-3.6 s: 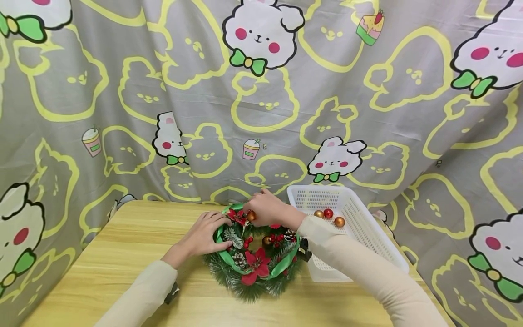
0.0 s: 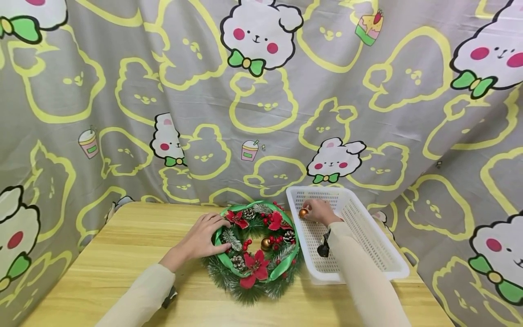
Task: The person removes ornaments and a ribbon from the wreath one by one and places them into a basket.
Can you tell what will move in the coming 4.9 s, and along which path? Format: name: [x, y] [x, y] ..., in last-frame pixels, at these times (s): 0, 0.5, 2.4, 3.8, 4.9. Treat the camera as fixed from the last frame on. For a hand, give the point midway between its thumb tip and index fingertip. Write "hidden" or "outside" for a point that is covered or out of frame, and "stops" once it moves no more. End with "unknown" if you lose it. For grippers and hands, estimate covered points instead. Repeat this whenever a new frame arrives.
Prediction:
gold ball ornament: [266, 244] [266, 244] hidden [257, 237] [264, 226]
right hand: [305, 213] [306, 211] [261, 245] [257, 242] [264, 231]

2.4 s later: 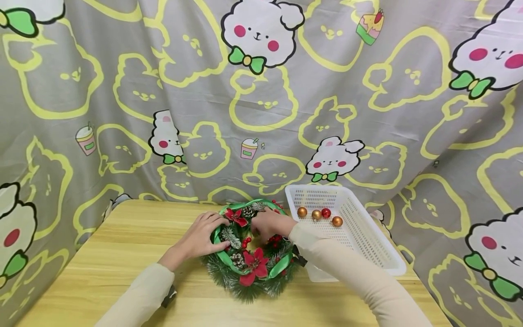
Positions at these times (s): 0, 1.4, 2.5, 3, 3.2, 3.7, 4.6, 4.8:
gold ball ornament: hidden [256, 236] [264, 224] [271, 223] [271, 224] [267, 221] [308, 180] [314, 183]
right hand: [260, 243] [257, 240] [263, 229] [270, 227] [272, 229] [266, 224] [307, 181] [314, 183]

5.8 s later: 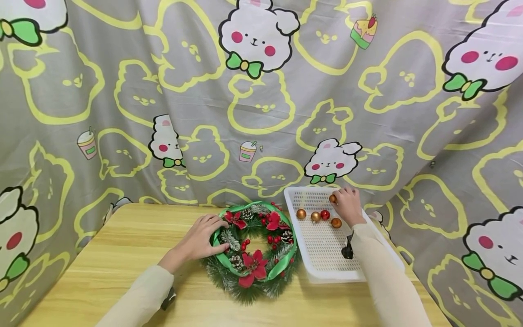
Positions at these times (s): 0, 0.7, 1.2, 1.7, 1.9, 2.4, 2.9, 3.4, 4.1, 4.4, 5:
gold ball ornament: [333, 199] [333, 204] [333, 210] [333, 214] stops
right hand: [334, 200] [334, 207] [335, 212] [335, 216] [335, 217] [335, 216] [331, 203] [300, 181] [258, 194] [255, 201] [254, 203]

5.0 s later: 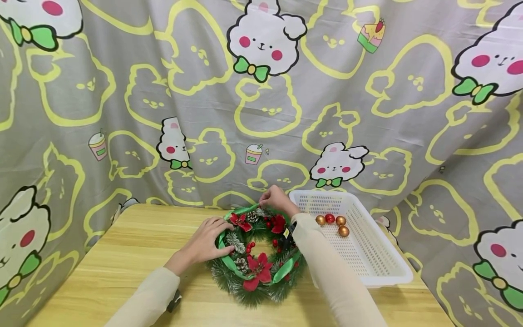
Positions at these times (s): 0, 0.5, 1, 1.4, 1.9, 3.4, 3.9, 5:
green satin ribbon: [285, 270] [286, 267] [271, 191] [275, 183] [281, 176] [317, 142] [332, 135] [414, 154]
right hand: [260, 205] [254, 191] [257, 175] [263, 167] [282, 174] [326, 134] [353, 120] [449, 122]

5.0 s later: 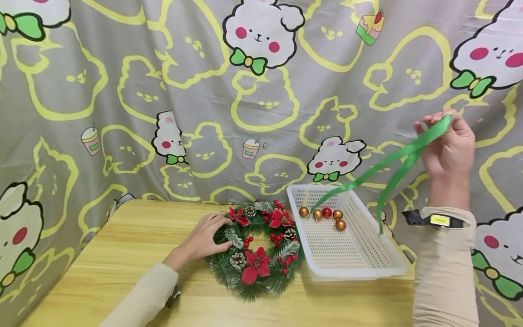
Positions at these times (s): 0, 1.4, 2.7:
green satin ribbon: [413, 149] [322, 214] [318, 237]
right hand: [448, 116] [350, 182] [321, 205]

